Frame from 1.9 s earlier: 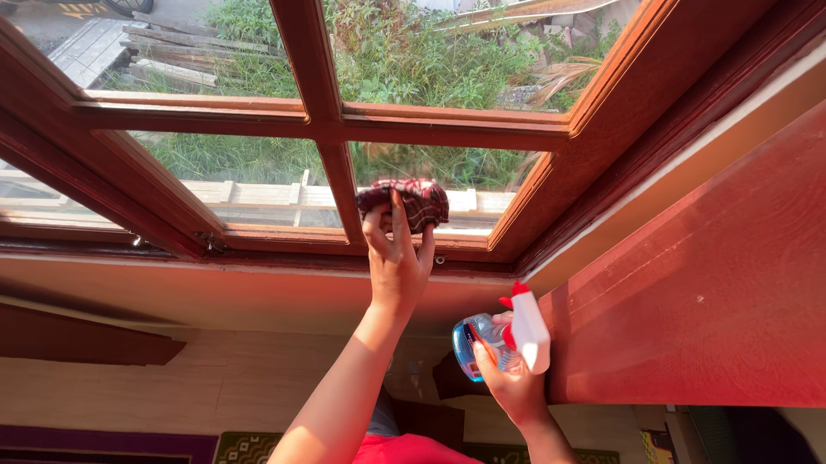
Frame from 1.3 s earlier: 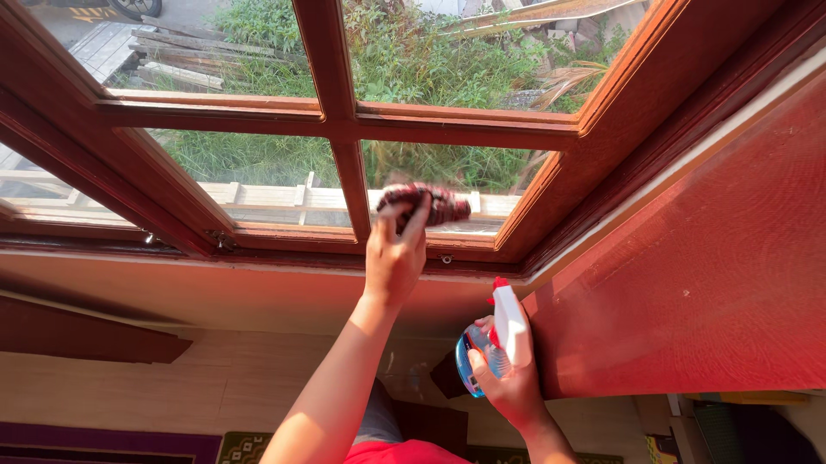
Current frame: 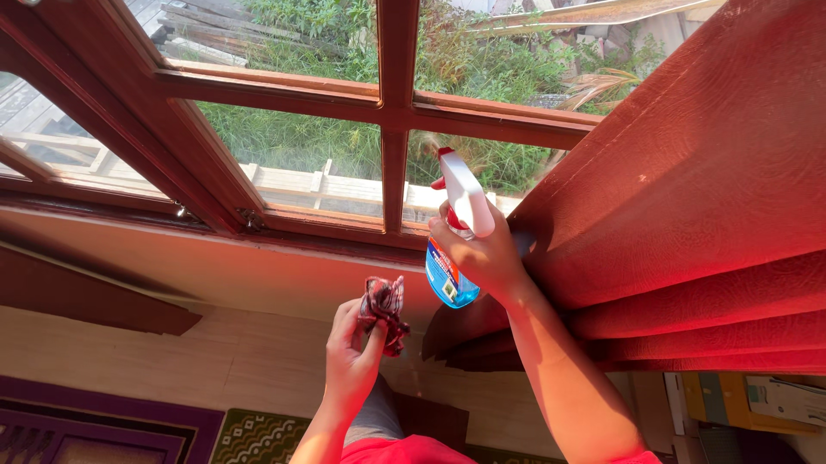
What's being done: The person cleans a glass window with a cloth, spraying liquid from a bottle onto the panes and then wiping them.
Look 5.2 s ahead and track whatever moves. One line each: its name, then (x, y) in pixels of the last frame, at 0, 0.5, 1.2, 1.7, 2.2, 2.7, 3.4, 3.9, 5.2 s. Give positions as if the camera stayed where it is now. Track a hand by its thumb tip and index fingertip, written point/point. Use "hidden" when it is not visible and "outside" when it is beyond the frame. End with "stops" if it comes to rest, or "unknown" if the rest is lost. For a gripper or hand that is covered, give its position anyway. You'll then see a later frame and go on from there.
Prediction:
dark red plaid cloth: (383, 313) (428, 226) (450, 171) (451, 170) (452, 170) (456, 172) (450, 184) (453, 173) (452, 203)
spray bottle of blue glass cleaner: (458, 241) (493, 297) (525, 345) (518, 347) (512, 352) (506, 352) (509, 357) stops
left hand: (382, 323)/(381, 301) (428, 237)/(398, 203) (452, 192)/(428, 148) (457, 192)/(423, 147) (462, 198)/(424, 148) (459, 190)/(433, 148) (457, 207)/(422, 168) (463, 191)/(425, 148) (462, 224)/(431, 181)
right hand: (432, 222)/(435, 186) (479, 282)/(501, 232) (511, 329)/(541, 277) (503, 333)/(523, 283) (496, 338)/(512, 293) (490, 340)/(510, 290) (493, 344)/(507, 298) stops

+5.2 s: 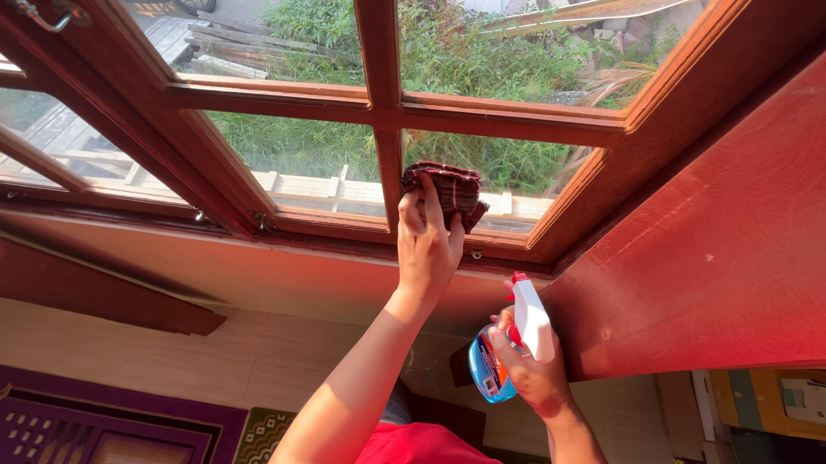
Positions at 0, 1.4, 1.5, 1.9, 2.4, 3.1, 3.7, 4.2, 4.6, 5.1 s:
dark red plaid cloth: (445, 193) (484, 166) (505, 165) (463, 169) (483, 183) (437, 167) (489, 170) (507, 186) (521, 173) (530, 163)
spray bottle of blue glass cleaner: (507, 344) (521, 350) (523, 351) (527, 356) (532, 359) stops
left hand: (457, 213)/(423, 172) (501, 186)/(462, 142) (519, 187)/(488, 142) (483, 192)/(442, 151) (493, 207)/(473, 163) (465, 189)/(413, 150) (492, 200)/(478, 155) (507, 211)/(529, 178) (511, 204)/(546, 173) (515, 196)/(554, 163)
right hand: (492, 331)/(506, 284) (506, 334)/(526, 294) (507, 337)/(532, 293) (514, 339)/(530, 299) (517, 344)/(545, 298) (518, 344)/(543, 299) (510, 345)/(527, 307) (522, 351)/(551, 306) (514, 344)/(539, 302) (513, 346)/(540, 304)

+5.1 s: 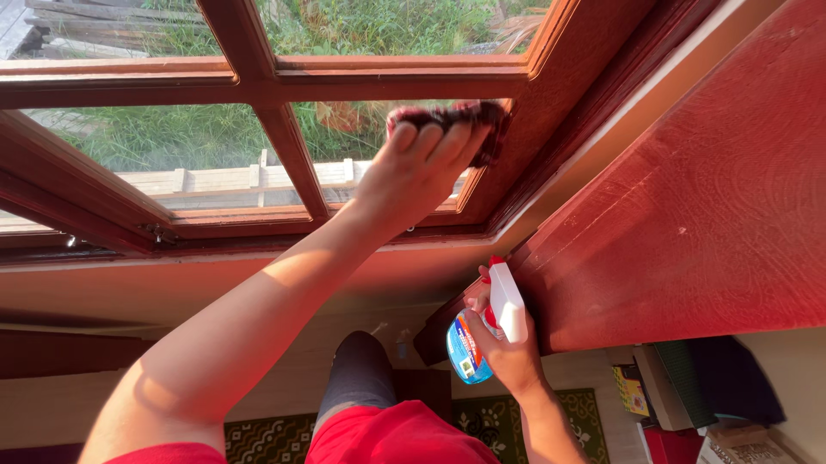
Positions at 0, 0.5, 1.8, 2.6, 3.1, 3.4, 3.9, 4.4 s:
dark red plaid cloth: (452, 128) (456, 124) (365, 140) (413, 141) (405, 139) (470, 139) (363, 147) (362, 144)
spray bottle of blue glass cleaner: (484, 329) (487, 331) (478, 336) (471, 336) (476, 337) (475, 338) (477, 339) (472, 345)
left hand: (442, 165)/(475, 125) (448, 152)/(486, 117) (384, 163)/(347, 121) (420, 169)/(395, 121) (425, 160)/(383, 114) (457, 169)/(470, 119) (390, 167)/(337, 131) (390, 164)/(336, 126)
right hand: (465, 315)/(485, 269) (469, 319)/(486, 275) (463, 324)/(479, 278) (456, 324)/(471, 278) (462, 322)/(477, 278) (459, 324)/(474, 286) (461, 326)/(479, 282) (454, 332)/(468, 290)

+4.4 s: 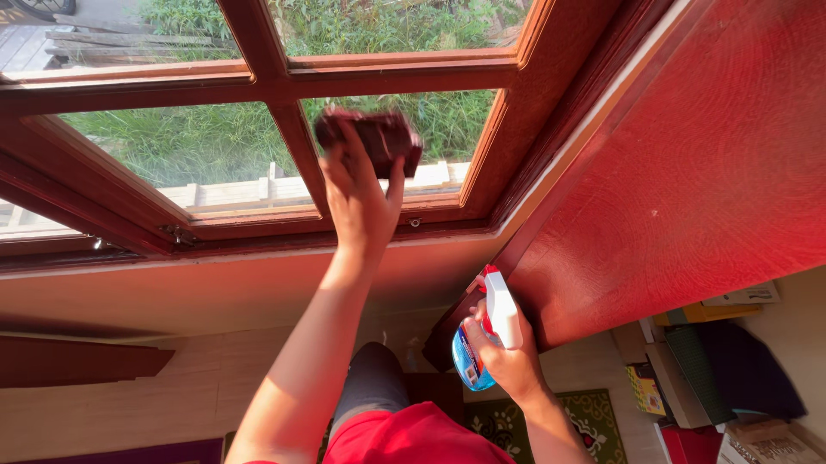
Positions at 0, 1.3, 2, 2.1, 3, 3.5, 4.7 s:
dark red plaid cloth: (370, 142) (377, 163) (389, 158) (427, 144) (419, 153) (378, 173) (277, 314)
spray bottle of blue glass cleaner: (484, 335) (484, 323) (489, 319) (487, 320) (491, 318) (489, 321) (399, 236)
left hand: (398, 161)/(346, 125) (409, 179)/(354, 149) (410, 180)/(374, 143) (433, 175)/(425, 125) (415, 192)/(435, 142) (373, 193)/(390, 164) (275, 330)/(270, 306)
right hand: (466, 324)/(478, 282) (471, 311)/(482, 270) (474, 307)/(484, 271) (470, 309)/(479, 277) (477, 309)/(492, 268) (475, 306)/(483, 279) (393, 207)/(427, 174)

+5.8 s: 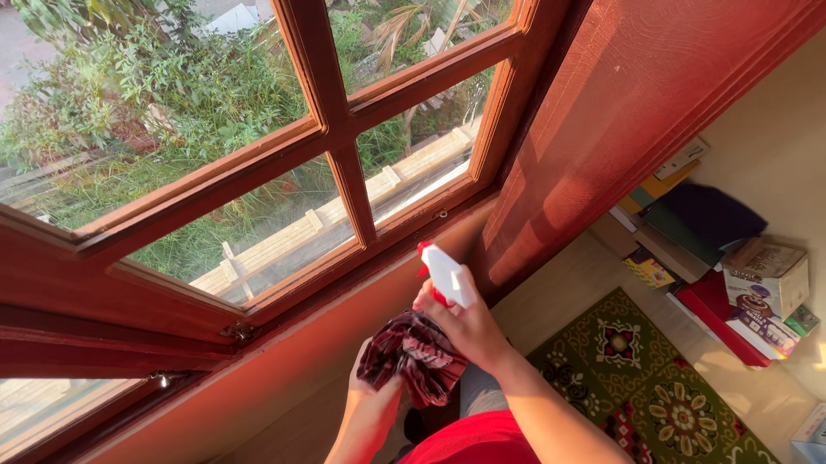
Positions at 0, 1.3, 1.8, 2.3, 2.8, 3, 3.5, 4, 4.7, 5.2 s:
dark red plaid cloth: (410, 358) (423, 332) (446, 221) (461, 154) (463, 131) (463, 134) (474, 109) (479, 113) stops
spray bottle of blue glass cleaner: (444, 294) (414, 301) (381, 361) (380, 363) (387, 363) (390, 364) (390, 366) (399, 373) (407, 389) (404, 390)
left hand: (404, 370)/(392, 331) (419, 348)/(402, 312) (397, 378)/(375, 349) (398, 380)/(376, 354) (402, 380)/(380, 354) (406, 381)/(385, 355) (405, 382)/(384, 356) (415, 390)/(394, 354) (422, 409)/(398, 363) (418, 410)/(399, 363)
right hand: (425, 297)/(434, 277) (445, 323)/(441, 298) (471, 221)/(474, 206) (462, 166)/(482, 143) (447, 143)/(488, 113) (456, 141)/(495, 116) (467, 120)/(500, 91) (462, 120)/(507, 86) (460, 124)/(500, 86) (469, 128)/(501, 87)

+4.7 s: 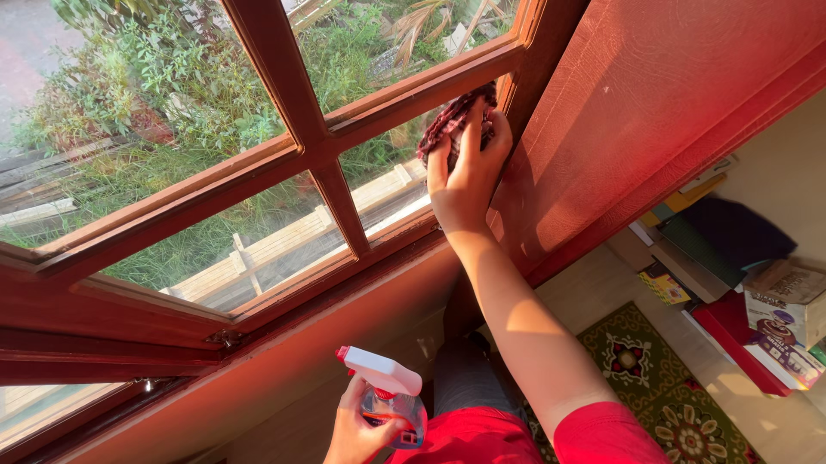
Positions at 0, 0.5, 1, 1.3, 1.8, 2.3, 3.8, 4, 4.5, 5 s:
dark red plaid cloth: (458, 125) (460, 127) (473, 120) (462, 139) (473, 117) (459, 153) (427, 176) (451, 140) (432, 169) (429, 179)
spray bottle of blue glass cleaner: (390, 401) (387, 401) (389, 398) (381, 395) (376, 397) (379, 401) (362, 376) (358, 377) (350, 398) (350, 402)
left hand: (403, 422)/(384, 372) (398, 424)/(384, 373) (399, 421)/(386, 366) (390, 419)/(380, 367) (376, 418)/(374, 370) (378, 420)/(376, 374) (374, 393)/(357, 358) (365, 391)/(357, 364) (360, 405)/(339, 373) (369, 407)/(326, 374)
right hand: (446, 136)/(486, 98) (455, 139)/(488, 99) (462, 133)/(498, 94) (448, 149)/(485, 113) (464, 132)/(499, 92) (444, 165)/(479, 132) (400, 199)/(417, 159) (431, 159)/(468, 122) (405, 185)/(433, 148) (404, 198)/(418, 162)

